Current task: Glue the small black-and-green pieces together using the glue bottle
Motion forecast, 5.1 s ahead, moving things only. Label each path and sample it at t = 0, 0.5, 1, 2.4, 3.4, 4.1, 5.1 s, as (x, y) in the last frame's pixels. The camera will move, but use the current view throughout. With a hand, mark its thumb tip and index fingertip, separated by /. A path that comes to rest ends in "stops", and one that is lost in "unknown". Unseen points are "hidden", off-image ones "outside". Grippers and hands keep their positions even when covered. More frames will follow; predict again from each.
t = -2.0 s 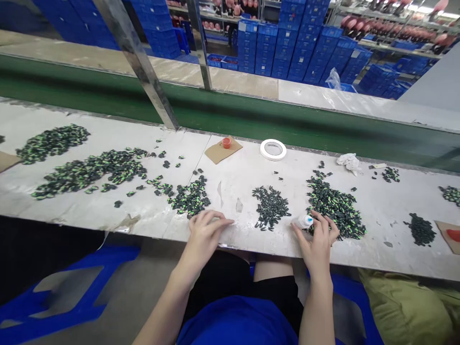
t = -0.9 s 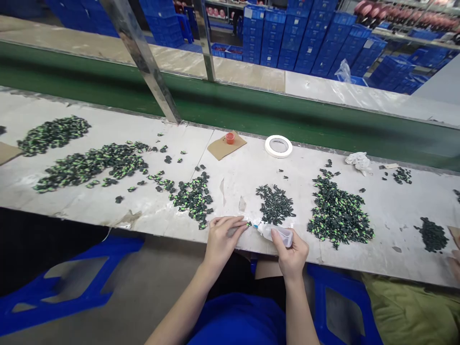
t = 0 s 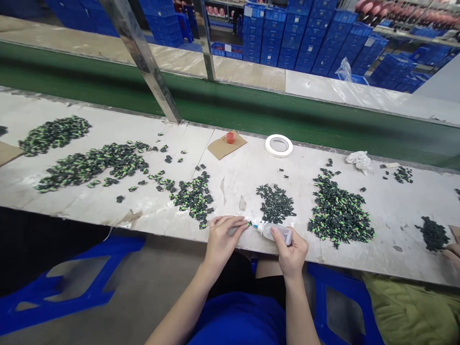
white glue bottle with blue tip: (277, 233) (310, 226) (305, 222) (305, 222) (305, 222) (305, 222) (291, 234)
small black-and-green piece: (249, 222) (254, 225) hidden (263, 231) (269, 241) hidden hidden
left hand: (246, 223)/(246, 222) (251, 223)/(252, 219) (261, 205)/(266, 207) (258, 231)/(265, 232) (266, 243)/(273, 239) (204, 215)/(210, 214) (247, 225)/(251, 218)
right hand: (274, 227)/(277, 243) (302, 230)/(313, 227) (300, 232)/(330, 230) (265, 234)/(263, 232) (272, 243)/(273, 227) (338, 222)/(339, 212) (288, 232)/(286, 229)

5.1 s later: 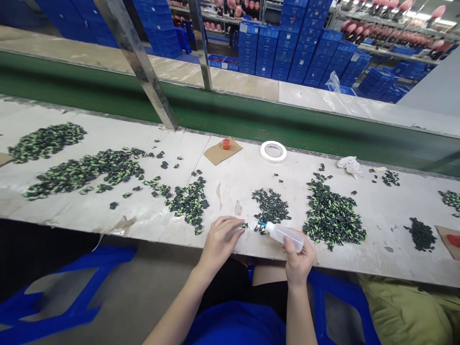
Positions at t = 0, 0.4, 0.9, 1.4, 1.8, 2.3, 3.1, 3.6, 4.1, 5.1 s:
white glue bottle with blue tip: (285, 236) (273, 234) (272, 233) (273, 234) (305, 229) (302, 222) (298, 224) stops
small black-and-green piece: (245, 225) (246, 224) (246, 224) (246, 224) (247, 227) (247, 227) (254, 232) (253, 228) (259, 237) (263, 244)
left hand: (243, 228)/(246, 222) (243, 227)/(246, 223) (242, 226)/(245, 223) (242, 227)/(245, 224) (246, 221)/(251, 218) (251, 216)/(255, 219) (250, 232)/(253, 221) (245, 227)/(252, 227) (257, 239)/(261, 238) (262, 248)/(266, 247)
right hand: (283, 234)/(281, 232) (271, 231)/(271, 238) (270, 229)/(271, 239) (272, 230)/(272, 241) (296, 229)/(312, 227) (293, 218)/(301, 221) (261, 235)/(256, 236) (260, 232)/(255, 232) (264, 240)/(261, 244) (265, 250)/(272, 235)

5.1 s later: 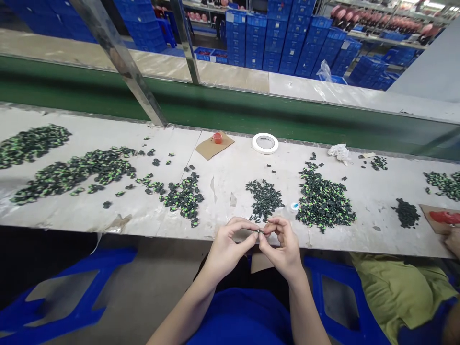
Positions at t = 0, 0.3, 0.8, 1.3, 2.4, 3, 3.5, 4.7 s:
white glue bottle with blue tip: (290, 210) (290, 210) (290, 210) (301, 221) (269, 228) (270, 227) (300, 214) (291, 209)
small black-and-green piece: (259, 231) (295, 229) hidden hidden hidden hidden hidden hidden
left hand: (256, 234)/(260, 232) (246, 235)/(247, 219) (197, 217)/(205, 215) (236, 207)/(239, 207) (240, 224)/(243, 223) (240, 223)/(243, 224) (247, 218)/(248, 219) (241, 223)/(247, 222)
right hand: (260, 236)/(266, 221) (297, 231)/(304, 222) (283, 216)/(293, 206) (291, 224)/(301, 219) (265, 223)/(266, 233) (266, 221)/(268, 235) (289, 216)/(306, 216) (254, 225)/(250, 225)

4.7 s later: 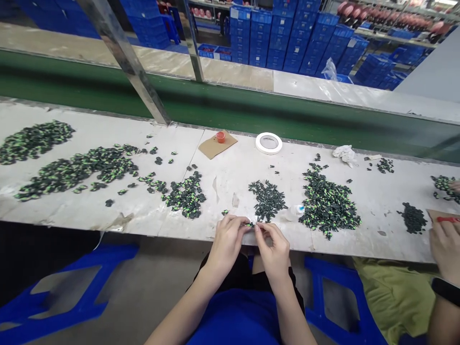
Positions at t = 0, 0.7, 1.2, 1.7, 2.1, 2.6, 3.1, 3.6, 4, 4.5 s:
white glue bottle with blue tip: (295, 213) (295, 213) (295, 213) (295, 213) (295, 213) (288, 222) (276, 226) (271, 226) (272, 226) (296, 224)
small black-and-green piece: (250, 225) (259, 228) (262, 229) (300, 225) hidden hidden hidden hidden hidden hidden
small black-and-green piece: (225, 213) (225, 213) (225, 213) (232, 215) (238, 217) (245, 219) stops
left hand: (244, 225)/(250, 224) (254, 230)/(258, 229) (258, 232)/(263, 229) (244, 223)/(246, 210) (214, 219)/(232, 215) (246, 221)/(245, 219) stops
right hand: (257, 228)/(253, 227) (262, 235)/(258, 234) (265, 233)/(272, 219) (302, 228)/(304, 225) (284, 220)/(302, 206) (279, 227)/(288, 223) (271, 222)/(272, 227) (268, 222)/(270, 232) (268, 222)/(270, 232) (296, 223)/(296, 222)

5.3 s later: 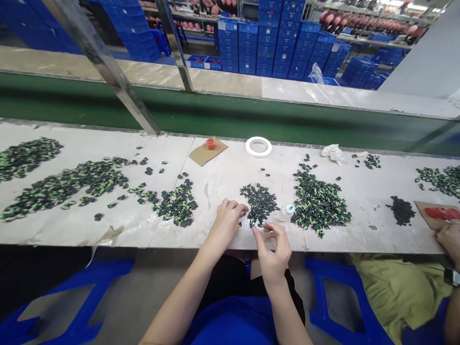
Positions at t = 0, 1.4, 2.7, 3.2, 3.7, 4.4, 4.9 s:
white glue bottle with blue tip: (286, 212) (286, 212) (286, 212) (286, 212) (286, 212) (285, 222) (285, 220)
small black-and-green piece: (240, 224) (248, 229) (257, 235) (262, 235) hidden hidden hidden
left hand: (238, 211)/(248, 212) (242, 228)/(249, 229) (253, 237)/(258, 235) (257, 237)/(260, 225) (192, 202)/(198, 200) (232, 216)/(240, 215) (232, 223)/(236, 220)
right hand: (257, 229)/(264, 224) (249, 232)/(246, 228) (257, 238)/(261, 224) (265, 239)/(266, 222) (291, 218)/(308, 200) (272, 225)/(284, 222) (272, 225)/(284, 223)

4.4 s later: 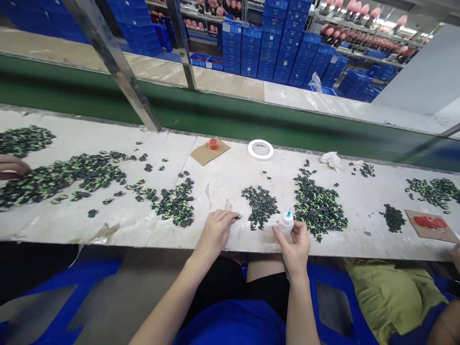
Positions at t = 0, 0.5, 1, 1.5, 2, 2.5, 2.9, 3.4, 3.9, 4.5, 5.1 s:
white glue bottle with blue tip: (285, 225) (285, 224) (289, 222) (281, 225) (267, 231) (262, 230) (262, 230) (277, 228) (288, 221) stops
small black-and-green piece: (236, 218) (234, 222) (236, 225) (236, 226) (237, 227) (237, 226) (237, 226) (237, 226) hidden hidden (236, 228)
left hand: (233, 218)/(240, 217) (232, 224)/(237, 222) (236, 226)/(240, 224) (234, 227)/(237, 224) (232, 227)/(235, 223) (232, 227)/(235, 224) (233, 227)/(235, 224) (233, 227)/(235, 224) (248, 227)/(250, 227) (251, 234)/(258, 237) (234, 230)/(237, 228)
right hand: (273, 228)/(284, 225) (273, 228)/(284, 226) (294, 224)/(278, 217) (274, 232)/(282, 221) (265, 227)/(265, 231) (260, 225)/(262, 233) (260, 225)/(262, 236) (278, 225)/(280, 228) (280, 224)/(300, 213) (262, 235)/(259, 236) (253, 231)/(253, 230)

